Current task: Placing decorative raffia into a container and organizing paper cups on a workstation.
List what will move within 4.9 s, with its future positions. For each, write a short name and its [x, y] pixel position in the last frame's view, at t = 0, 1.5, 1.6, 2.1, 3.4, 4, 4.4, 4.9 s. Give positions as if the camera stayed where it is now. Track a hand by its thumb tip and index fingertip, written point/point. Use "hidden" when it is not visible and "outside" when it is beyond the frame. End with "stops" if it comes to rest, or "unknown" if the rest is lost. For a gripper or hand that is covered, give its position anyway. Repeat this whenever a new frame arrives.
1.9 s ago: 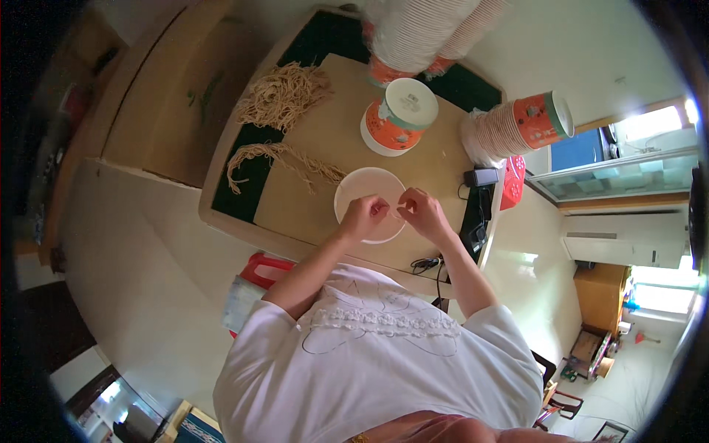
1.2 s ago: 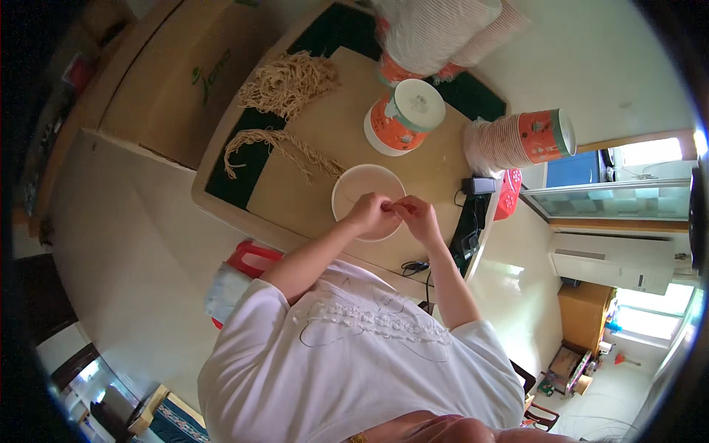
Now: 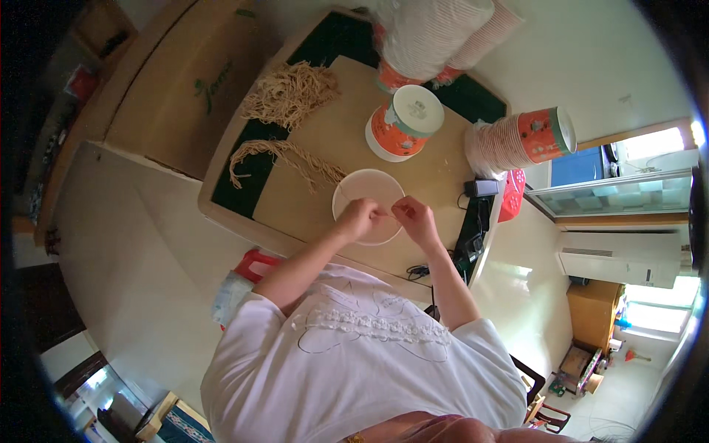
paper bucket with white interior: [369, 206] [369, 204] [372, 206] [369, 209] [363, 235] [367, 243] [363, 212] [359, 218]
single tan raffia string: [390, 214] [391, 219] [390, 221] [391, 227] [387, 234] [396, 230] [391, 230] [392, 223]
left hand: [380, 219]/[383, 214] [391, 230]/[392, 219] [392, 234]/[388, 226] [392, 233]/[388, 226] [383, 228]/[380, 235] [389, 226]/[388, 230] [390, 225]/[389, 227] [384, 218]/[385, 221]
right hand: [396, 210]/[397, 210] [390, 229]/[392, 224] [391, 232]/[392, 227] [396, 231]/[396, 230] [398, 234]/[398, 230] [399, 239]/[400, 234] [392, 236]/[394, 234] [398, 228]/[399, 224]

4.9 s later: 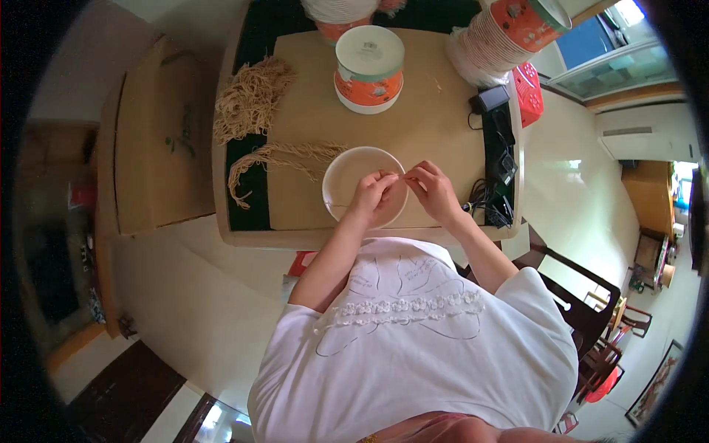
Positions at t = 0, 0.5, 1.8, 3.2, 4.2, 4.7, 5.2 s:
paper bucket with white interior: [364, 187] [358, 188] [348, 192] [353, 188] [358, 193] stops
single tan raffia string: [401, 178] [395, 174] [385, 178] [389, 182] stops
right hand: [407, 183]/[407, 178] [403, 174]/[401, 170] [392, 178]/[391, 174] [395, 184]/[392, 180] [401, 188]/[401, 183] stops

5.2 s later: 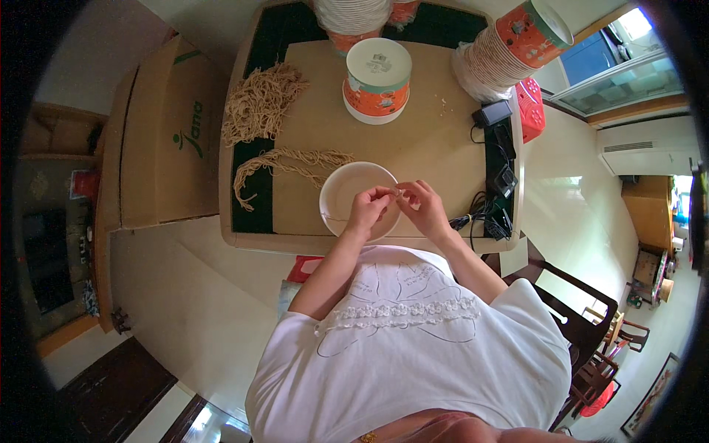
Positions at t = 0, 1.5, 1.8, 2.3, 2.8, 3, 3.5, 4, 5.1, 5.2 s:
single tan raffia string: [395, 194] [395, 197] [393, 196] [397, 196] [399, 197] [400, 199] [395, 197] [398, 185] [393, 211] [393, 210]
left hand: [391, 195]/[393, 194] [390, 196]/[390, 195] [389, 195]/[388, 195] [392, 193]/[392, 199] [391, 192]/[392, 197] [393, 198]/[394, 199] [392, 200]/[391, 196] [397, 180]/[395, 177] [390, 216]/[389, 215] [388, 216]/[387, 214]
right hand: [402, 199]/[400, 192] [401, 199]/[403, 193] [400, 200]/[404, 190] [402, 200]/[403, 196] [406, 207]/[410, 194] [405, 205]/[408, 195] [405, 201]/[402, 189] [400, 193]/[404, 183] [400, 211]/[398, 206] [400, 211]/[399, 206]

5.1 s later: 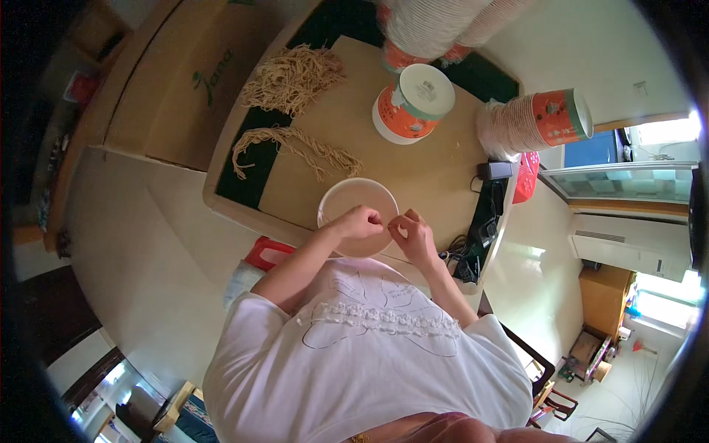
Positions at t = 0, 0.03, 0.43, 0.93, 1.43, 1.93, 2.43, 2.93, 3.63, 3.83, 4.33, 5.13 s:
paper bucket with white interior: [358, 217] [359, 219] [358, 221] [357, 219] [357, 224] [355, 224] [361, 226] [372, 225] [370, 224] [372, 225] [371, 223] [372, 229]
single tan raffia string: [385, 227] [385, 227] [386, 225] [386, 228] [386, 243] [386, 240] [391, 242] [396, 243] [397, 248] [398, 247] [397, 243] [399, 241]
left hand: [380, 231]/[379, 230] [378, 231]/[378, 228] [382, 228]/[378, 224] [383, 227]/[382, 233] [382, 228]/[380, 233] [381, 232]/[382, 237] [381, 234]/[379, 239] [393, 245]/[401, 236] [397, 243]/[398, 237] [396, 238]/[399, 232] [393, 236]/[388, 242] [399, 238]/[398, 244]
right hand: [393, 230]/[393, 224] [394, 229]/[393, 224] [393, 227]/[392, 224] [389, 235]/[393, 232] [412, 256]/[416, 252] [393, 248]/[393, 246] [399, 247]/[400, 247] [400, 250]/[402, 247] [423, 259]/[424, 257] [420, 257]/[423, 255] [404, 246]/[407, 244] [403, 245]/[406, 242]

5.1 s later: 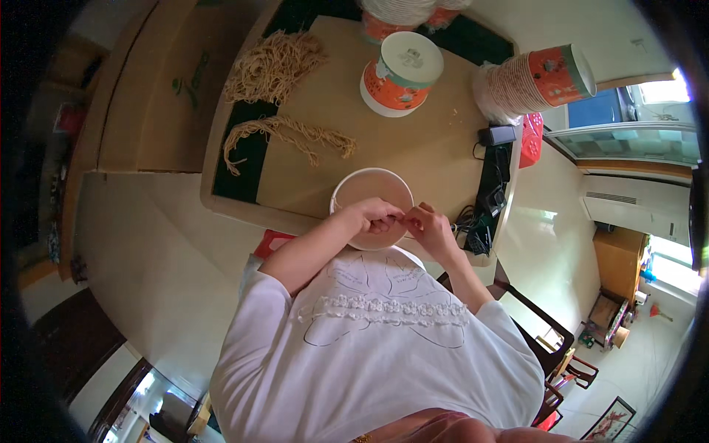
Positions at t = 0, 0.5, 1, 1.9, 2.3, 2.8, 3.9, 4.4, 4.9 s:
paper bucket with white interior: [372, 209] [370, 207] [368, 204] [359, 201] [352, 200] [353, 199] stops
single tan raffia string: [402, 218] [403, 217] [404, 210] [400, 208] [395, 206] stops
left hand: [403, 215]/[401, 221] [403, 213]/[396, 215] [397, 209]/[399, 209] [397, 209]/[398, 209] [393, 207]/[393, 206] [393, 210]/[393, 208] [391, 205]/[386, 202] stops
right hand: [406, 223]/[409, 219] [409, 224]/[409, 220] [411, 219]/[411, 214] [411, 210]/[411, 209] [403, 206]/[403, 205] [401, 203]/[401, 202] [396, 204]/[401, 187] [397, 202]/[403, 190] [398, 202]/[406, 190]

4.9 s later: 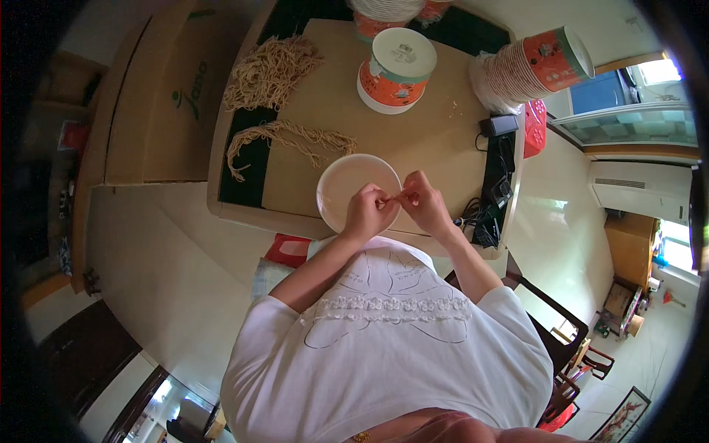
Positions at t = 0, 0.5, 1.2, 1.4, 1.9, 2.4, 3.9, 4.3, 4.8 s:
left hand: [394, 201]/[389, 201] [393, 202]/[388, 202] [387, 201]/[383, 198] [389, 202]/[385, 200] [378, 198]/[380, 197] [378, 194]/[377, 195] [373, 185]/[375, 190] [376, 189]/[377, 195] [377, 195]/[381, 195]
right hand: [401, 198]/[408, 186] [404, 203]/[405, 200] [398, 201]/[398, 197] [397, 201]/[398, 197] [390, 202]/[390, 194] stops

